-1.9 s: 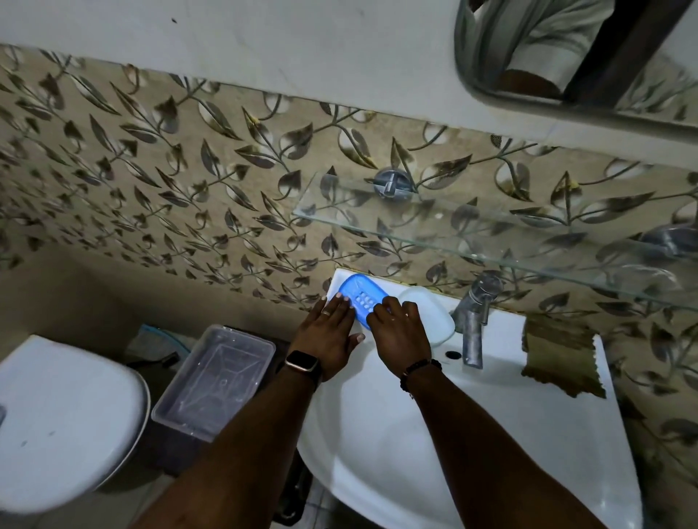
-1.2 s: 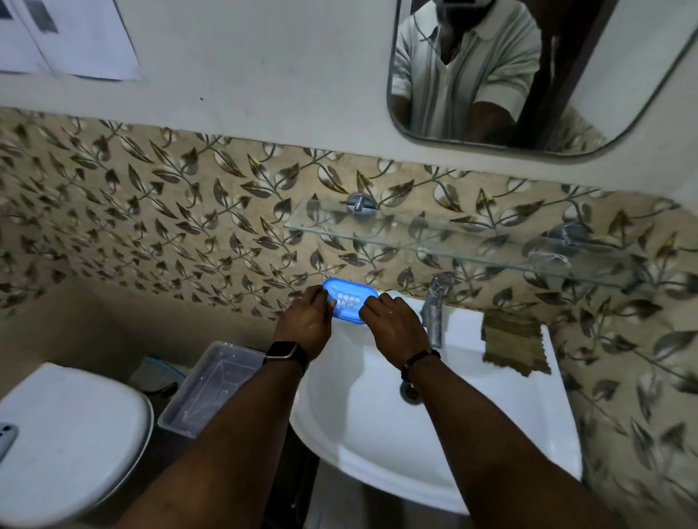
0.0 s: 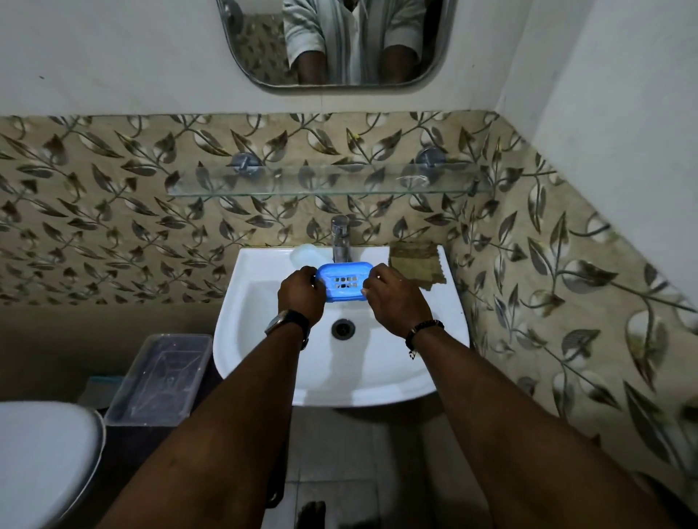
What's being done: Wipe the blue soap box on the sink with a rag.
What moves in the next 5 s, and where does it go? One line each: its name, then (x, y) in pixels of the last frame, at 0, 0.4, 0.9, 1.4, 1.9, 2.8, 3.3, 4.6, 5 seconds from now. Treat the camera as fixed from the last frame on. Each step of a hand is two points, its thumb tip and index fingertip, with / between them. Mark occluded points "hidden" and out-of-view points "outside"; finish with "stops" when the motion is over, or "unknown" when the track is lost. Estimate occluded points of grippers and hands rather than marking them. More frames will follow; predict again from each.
blue slotted soap box tray: (345, 281) (360, 286) (351, 279) (346, 276) (358, 285) (339, 283) (337, 256) stops
olive-brown rag: (418, 264) (418, 264) (411, 255) (411, 251) (369, 253) (342, 245) (365, 248) (357, 244) (336, 240)
left hand: (317, 279)/(316, 277) (332, 284)/(329, 280) (323, 275)/(321, 272) (323, 267)/(322, 264) (346, 269)/(352, 270) (328, 261)/(336, 261) (311, 251)/(314, 251) (319, 242)/(319, 246) (322, 246)/(323, 249)
right hand: (369, 289)/(372, 289) (405, 271)/(402, 268) (397, 281)/(404, 269) (420, 255)/(418, 258) (371, 277)/(365, 268) (349, 275)/(336, 263) (369, 270)/(368, 262) (366, 262)/(355, 251) (343, 268)/(331, 256)

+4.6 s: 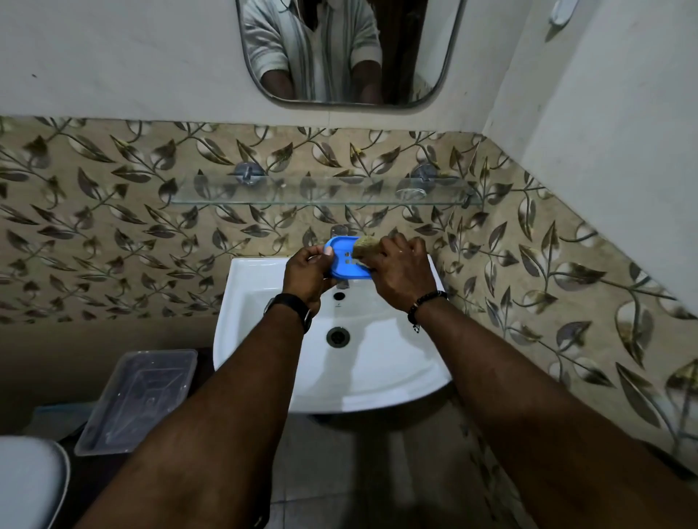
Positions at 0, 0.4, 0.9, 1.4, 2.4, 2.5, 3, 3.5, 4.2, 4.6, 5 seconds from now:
blue slotted soap box tray: (349, 259) (346, 260) (343, 256) (347, 255) (356, 259) (356, 257) (352, 259) (351, 263) (368, 275) (371, 271) (371, 254)
olive-brown rag: (365, 251) (346, 247) (362, 254) (366, 243) (364, 250) (366, 252) (373, 259) (374, 263) (363, 244) (372, 244) (408, 240)
left hand: (330, 250)/(330, 253) (334, 253)/(335, 256) (320, 251)/(321, 251) (326, 249)/(327, 251) (347, 254)/(349, 256) (345, 254)/(345, 257) (331, 251)/(333, 255) (333, 246)/(341, 244) (358, 255)/(361, 264) (358, 253)/(361, 259) (344, 246)/(348, 251)
right hand: (377, 268)/(365, 257) (357, 273)/(343, 263) (363, 276)/(364, 262) (374, 261)/(369, 252) (368, 253)/(364, 251) (355, 262)/(346, 256) (386, 280)/(376, 265) (379, 277)/(381, 268) (383, 257)/(374, 248) (383, 254)/(378, 248) (407, 235)/(406, 240)

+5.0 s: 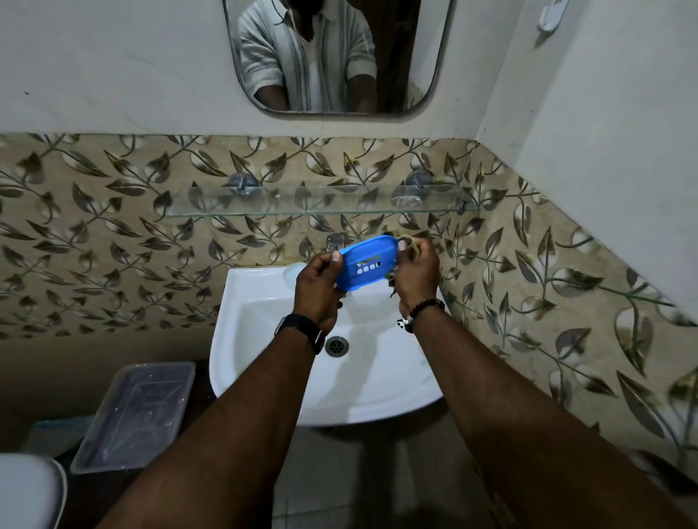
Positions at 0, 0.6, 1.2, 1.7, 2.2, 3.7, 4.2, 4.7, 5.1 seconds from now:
blue slotted soap box tray: (366, 263) (369, 258) (361, 249) (347, 261) (347, 263) (344, 248) (349, 259) (377, 261) (382, 271)
olive-brown rag: (404, 249) (400, 254) (378, 294) (367, 251) (366, 250) (369, 255) (363, 242) (402, 279) (413, 288)
left hand: (339, 256)/(343, 261) (352, 242)/(358, 252) (343, 250)/(350, 257) (339, 264)/(346, 267) (334, 263)/(340, 269) (314, 252)/(322, 251) (330, 253)/(339, 253) (352, 265)/(356, 255) (355, 285)/(367, 268)
right hand: (403, 244)/(402, 248) (388, 252)/(392, 252) (385, 261)/(382, 265) (380, 273)/(363, 252) (375, 272)/(368, 260) (385, 267)/(370, 251) (379, 260)/(367, 242) (414, 240)/(395, 259) (406, 262)/(399, 264)

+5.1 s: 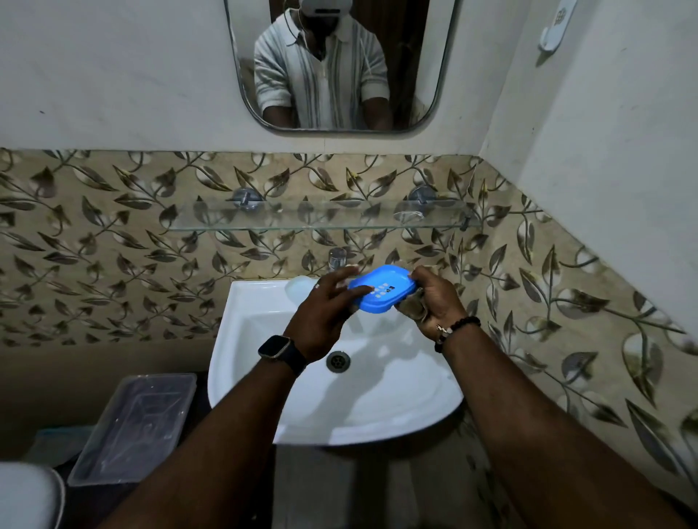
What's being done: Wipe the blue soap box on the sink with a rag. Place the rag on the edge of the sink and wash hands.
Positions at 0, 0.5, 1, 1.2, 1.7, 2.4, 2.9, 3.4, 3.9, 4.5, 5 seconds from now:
blue slotted soap box tray: (382, 288) (360, 290) (352, 293) (356, 278) (343, 290) (304, 325) (271, 320) (256, 299) stops
olive-brown rag: (413, 305) (406, 273) (365, 296) (341, 295) (366, 281) (350, 345) (316, 358) (285, 326) (269, 322) (270, 322) (276, 315)
left hand: (354, 302)/(366, 285) (333, 292)/(337, 286) (329, 292)/(332, 285) (329, 289)/(333, 282) (316, 289)/(320, 282) (271, 316)/(272, 318) (244, 324)/(236, 313) (234, 304)/(227, 299) (242, 304)/(230, 298) (249, 305)/(230, 295) (257, 301)/(247, 292)
right hand: (407, 278)/(399, 280) (404, 277)/(400, 266) (373, 299)/(374, 293) (340, 300)/(336, 305) (370, 283)/(376, 282) (329, 327)/(344, 344) (300, 323)/(308, 335) (272, 307)/(279, 313) (265, 306)/(265, 298) (266, 304)/(270, 293) (270, 293)/(272, 290)

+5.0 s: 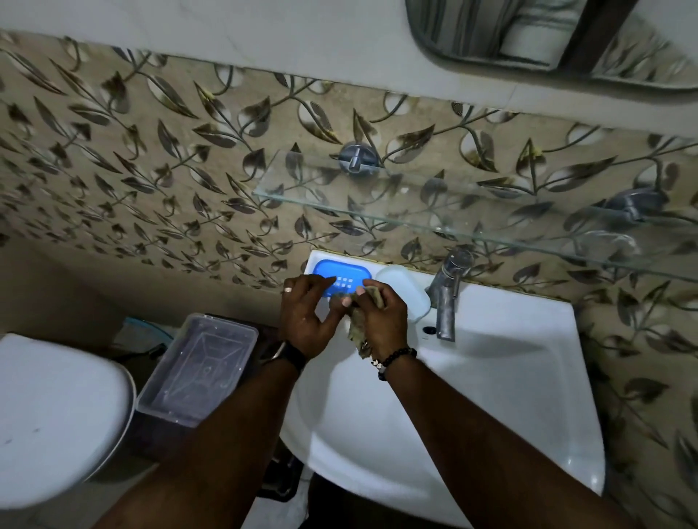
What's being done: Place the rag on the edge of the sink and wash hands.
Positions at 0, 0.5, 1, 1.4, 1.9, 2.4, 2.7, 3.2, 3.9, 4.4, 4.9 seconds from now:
olive-brown rag: (362, 322) (389, 315) (483, 388) (545, 409) (551, 347) (541, 324) (535, 316) (541, 325) stops
left hand: (343, 299)/(331, 282) (371, 316)/(377, 294) (488, 355)/(482, 367) (558, 394)/(564, 395) (541, 340)/(548, 329) (528, 319)/(530, 302) (516, 340)/(535, 317) (525, 338)/(542, 309) (500, 330)/(501, 294) (370, 325)/(366, 294) (381, 321)/(394, 294)
right hand: (359, 289)/(361, 285) (408, 282)/(397, 283) (506, 342)/(503, 343) (614, 397)/(589, 371) (588, 343)/(597, 347) (572, 335)/(576, 317) (535, 352)/(538, 327) (541, 344)/(553, 315) (511, 326)/(537, 275) (384, 335)/(403, 305) (404, 348)/(407, 322)

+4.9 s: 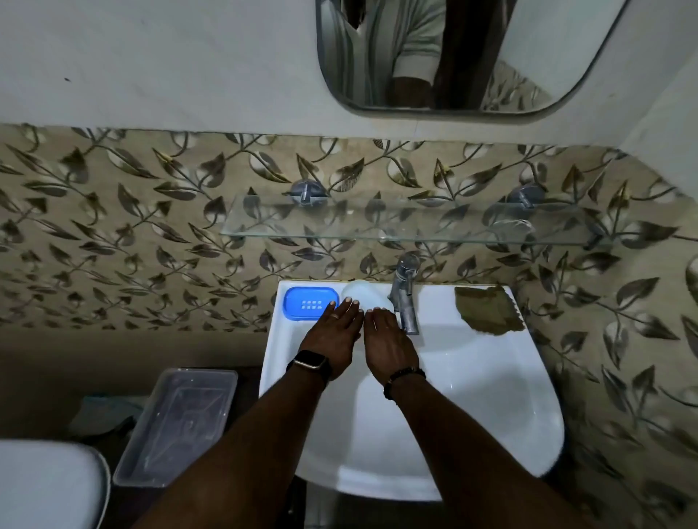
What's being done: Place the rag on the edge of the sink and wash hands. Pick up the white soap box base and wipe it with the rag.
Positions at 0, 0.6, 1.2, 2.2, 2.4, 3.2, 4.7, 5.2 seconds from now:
white soap box base: (365, 298) (367, 299) (368, 332) (398, 354) (396, 356) (370, 348) (415, 333) (424, 326)
left hand: (353, 330)/(360, 304) (355, 320)/(361, 314) (344, 363)/(358, 354) (393, 343)/(402, 329) (393, 341)/(402, 327) (352, 333)/(352, 331) (393, 324)/(394, 317) (402, 314)/(407, 312)
right hand: (377, 351)/(376, 326) (375, 340)/(372, 346) (387, 370)/(378, 374) (413, 352)/(408, 352) (412, 351)/(408, 352) (431, 381)/(414, 379) (482, 321)/(474, 298) (516, 294)/(503, 296)

